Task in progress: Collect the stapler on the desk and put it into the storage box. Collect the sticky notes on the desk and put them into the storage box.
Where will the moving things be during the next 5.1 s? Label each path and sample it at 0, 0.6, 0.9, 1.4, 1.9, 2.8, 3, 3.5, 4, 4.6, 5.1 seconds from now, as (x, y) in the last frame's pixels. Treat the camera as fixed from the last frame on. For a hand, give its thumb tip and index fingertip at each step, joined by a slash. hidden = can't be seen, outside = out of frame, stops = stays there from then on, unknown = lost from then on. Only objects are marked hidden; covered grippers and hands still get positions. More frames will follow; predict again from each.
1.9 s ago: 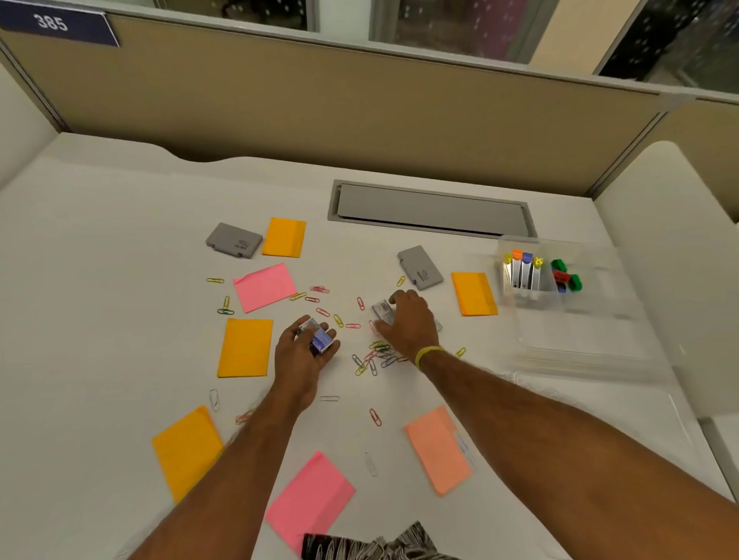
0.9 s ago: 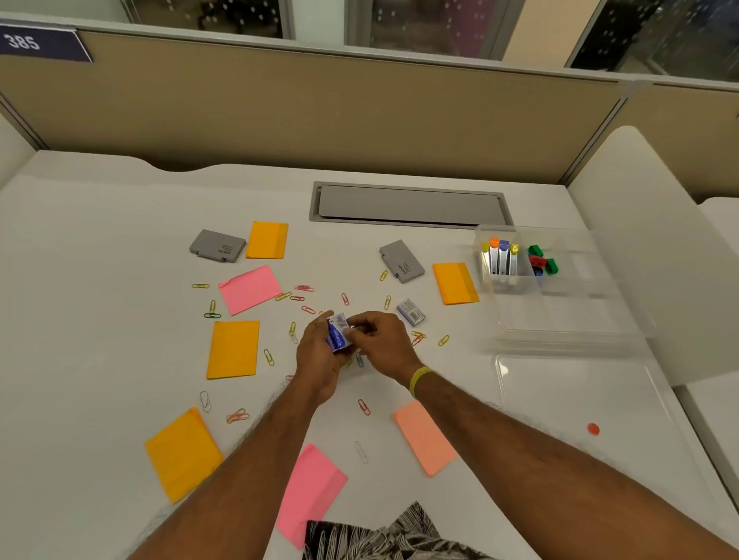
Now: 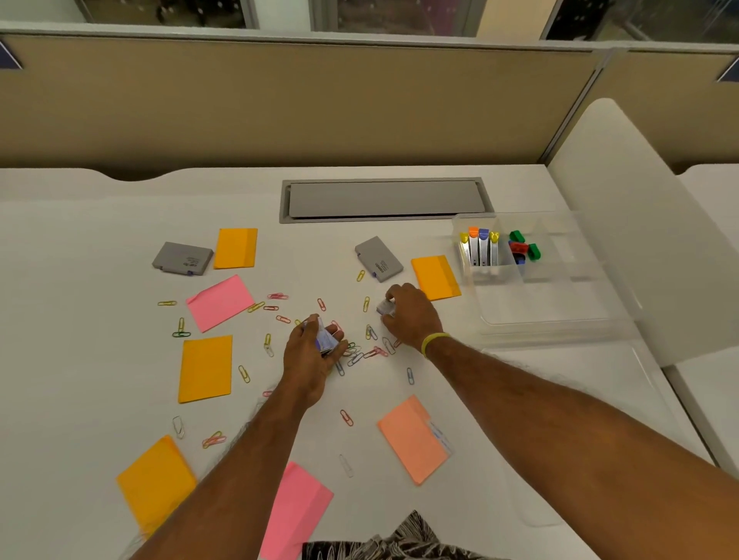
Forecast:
bunch of small blue and white staple boxes: (326, 341) (347, 339) (362, 341) (420, 331) (507, 290) (561, 242) (563, 244) (570, 250) stops
small blue and white staple box: (386, 307) (359, 333) hidden hidden hidden hidden hidden hidden hidden hidden hidden
left hand: (315, 325)/(318, 321) (338, 321)/(349, 322) (350, 325)/(367, 325) (415, 315)/(443, 328) (481, 276)/(472, 277) (493, 266)/(465, 255) (492, 272)/(466, 256) (477, 303)/(444, 277) (426, 370)/(388, 325) (378, 408)/(349, 361) (364, 410)/(339, 368)
right hand: (383, 314)/(390, 297) (366, 325)/(362, 321) (371, 330)/(373, 329) (419, 328)/(424, 311) (499, 287)/(507, 272) (562, 237)/(580, 223) (559, 245)/(582, 228) (519, 279)/(549, 247) (449, 348)/(474, 299) (402, 440)/(435, 402) (410, 431)/(427, 412)

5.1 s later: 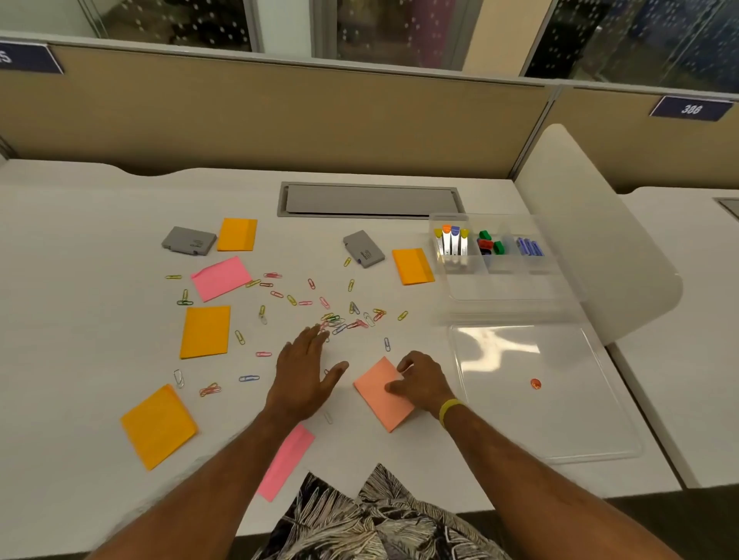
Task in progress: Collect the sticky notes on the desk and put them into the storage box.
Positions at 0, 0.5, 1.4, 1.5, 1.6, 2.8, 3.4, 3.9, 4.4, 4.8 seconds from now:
salmon sticky note pad: (385, 393) (303, 381) (188, 414) (186, 416) (187, 416) hidden hidden hidden hidden hidden
pink sticky note pad: (285, 461) (285, 461) (276, 446) (275, 441) (272, 429) (120, 413) (112, 387) (136, 378) (170, 374) (177, 379)
orange sticky note pad: (159, 426) (159, 426) (159, 426) (159, 426) (159, 426) (159, 426) (165, 425) (185, 366) (143, 339) (143, 348)
left hand: (344, 360)/(324, 330) (292, 355)/(305, 350) (144, 376)/(202, 371) (143, 376)/(200, 372) (147, 375)/(204, 374) (49, 380)/(114, 376) (61, 351)/(99, 353) (96, 353)/(125, 340) (101, 320)/(173, 317) (122, 323)/(143, 313)
right hand: (384, 387)/(399, 372) (310, 370)/(314, 370) (275, 468)/(295, 423) (274, 451)/(284, 426) (272, 432)/(270, 423) (188, 410)/(206, 397) (166, 431)/(199, 407) (179, 361)/(188, 354) (122, 356)/(136, 347) (167, 339)/(183, 335)

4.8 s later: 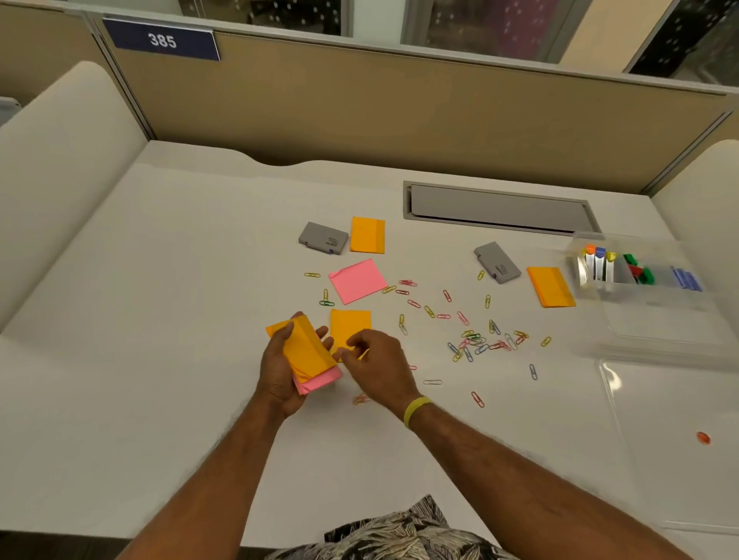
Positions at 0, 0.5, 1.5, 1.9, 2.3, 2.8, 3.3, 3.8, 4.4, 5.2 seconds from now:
pink sticky note pad: (320, 380) (299, 372) (302, 375) (308, 372) (315, 370) (329, 372) hidden hidden (320, 340) (320, 309)
orange sticky note pad: (303, 349) (284, 335) (288, 338) (289, 340) (297, 333) (292, 335) (292, 307) hidden hidden hidden
orange and yellow sticky note pad: (350, 328) (350, 328) (331, 312) (300, 322) (325, 323) (326, 345) (323, 336) (322, 334) (325, 315) (315, 284)
left hand: (294, 325)/(307, 316) (278, 319)/(291, 311) (276, 314)/(295, 313) (274, 308)/(310, 307) (295, 302)/(330, 308) (305, 301)/(343, 309) (309, 296)/(332, 303) (310, 293)/(340, 299) (324, 287)/(342, 287) (310, 268)/(324, 257)
right hand: (339, 348)/(348, 343) (344, 339)/(381, 317) (336, 313)/(340, 314) (304, 339)/(304, 329) (354, 320)/(342, 317) (340, 335)/(328, 334) (351, 337)/(332, 320) (332, 337)/(322, 319) (333, 335)/(324, 302) (360, 243)/(390, 237)

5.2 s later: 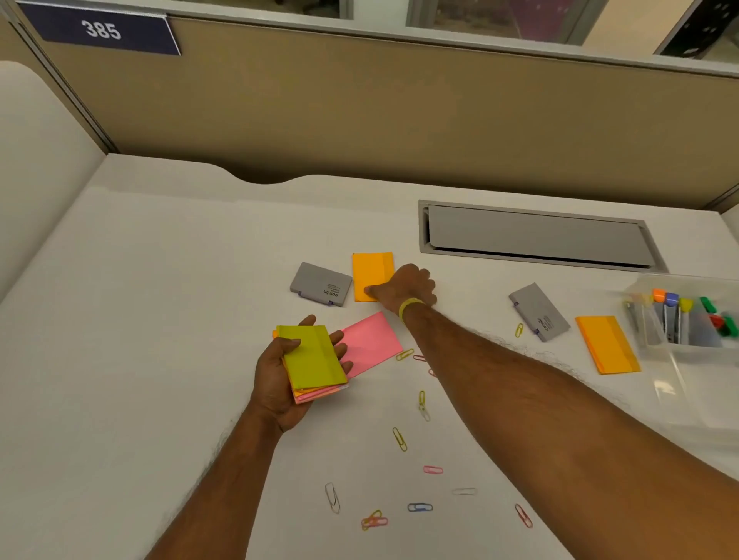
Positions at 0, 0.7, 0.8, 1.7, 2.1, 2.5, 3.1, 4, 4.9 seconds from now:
pink sticky note pad: (318, 394) (331, 403) (338, 411) hidden hidden hidden hidden hidden hidden
orange and yellow sticky note pad: (311, 357) (322, 365) (325, 382) hidden hidden hidden hidden hidden hidden
orange sticky note pad: (372, 275) (374, 303) (347, 345) (433, 466) (565, 511) (615, 512) (726, 437) (674, 381) (688, 387)
left hand: (303, 340)/(321, 319) (313, 332)/(330, 323) (321, 332)/(339, 328) (436, 462)/(428, 432) (556, 505)/(563, 490) (593, 520)/(608, 500) (730, 444)/(710, 435) (695, 405)/(667, 378) (620, 420)/(600, 392)
right hand: (366, 289)/(403, 278) (390, 323)/(385, 318) (375, 352)/(375, 338) (456, 487)/(458, 462) (589, 529)/(593, 494) (640, 543)/(629, 513) outside (710, 389)/(706, 371) (648, 413)/(652, 386)

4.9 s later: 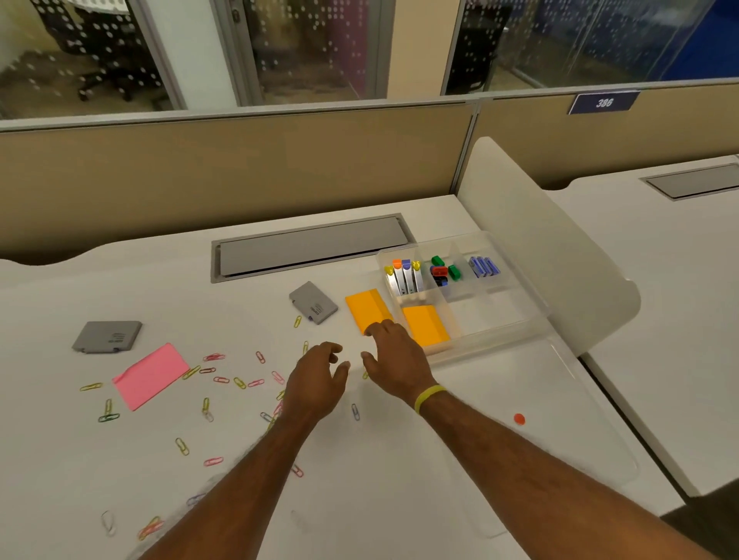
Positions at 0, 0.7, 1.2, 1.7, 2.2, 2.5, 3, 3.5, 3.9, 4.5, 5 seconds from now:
orange sticky note pad: (367, 309) (362, 304) (358, 302) (212, 370) (108, 438) (78, 451) (75, 452) (74, 447) (93, 433) hidden hidden
pink and orange sticky note pad: (151, 375) (151, 375) (151, 375) (151, 375) (151, 375) (151, 375) (138, 378) (124, 366) (130, 378) (181, 406) (250, 397)
left hand: (346, 361)/(337, 346) (282, 370)/(276, 356) (286, 361)/(282, 350) (230, 352)/(230, 349) (72, 415)/(94, 405) (34, 429)/(65, 414) (21, 434)/(64, 414) (23, 430)/(65, 410) (41, 413)/(86, 395) (114, 397)/(180, 378) (234, 384)/(243, 381)
right hand: (361, 349)/(367, 329) (354, 326)/(367, 313) (364, 321)/(366, 318) (231, 396)/(230, 391) (163, 408)/(163, 379) (152, 402)/(144, 373) (149, 387)/(152, 380) (133, 368)/(121, 365) (128, 370)/(127, 362) (184, 399)/(189, 384) (261, 393)/(270, 386)

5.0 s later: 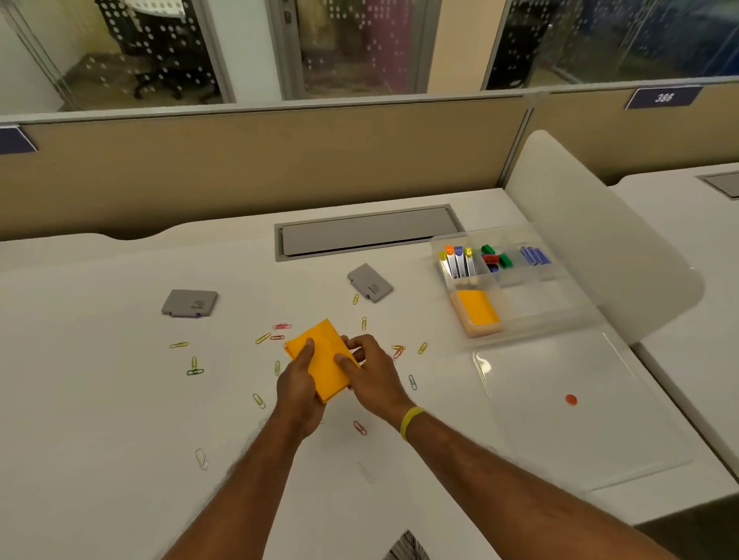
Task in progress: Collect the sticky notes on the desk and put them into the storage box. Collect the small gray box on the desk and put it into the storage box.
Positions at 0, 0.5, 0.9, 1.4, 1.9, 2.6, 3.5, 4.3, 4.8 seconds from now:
pink and orange sticky note pad: (323, 359) (454, 311) (489, 296) (472, 308) (469, 301) (479, 307) stops
small flat gray box: (371, 283) (371, 283) (371, 283) (371, 283) (371, 283) (371, 283) (364, 279) (263, 307) (168, 348)
left hand: (315, 344)/(318, 345) (406, 331)/(408, 332) (438, 329)/(437, 326) (474, 325)/(463, 322) (444, 325)/(428, 311) (363, 377)/(327, 336) (303, 341)/(276, 315) (259, 301)/(265, 300) (159, 341)/(159, 334)
right hand: (341, 353)/(346, 348) (473, 311)/(470, 312) (507, 291)/(508, 289) (492, 301)/(493, 294) (479, 303)/(473, 298) (369, 380)/(378, 330) (366, 293)/(376, 271) (259, 328)/(269, 301) (211, 326)/(213, 302)

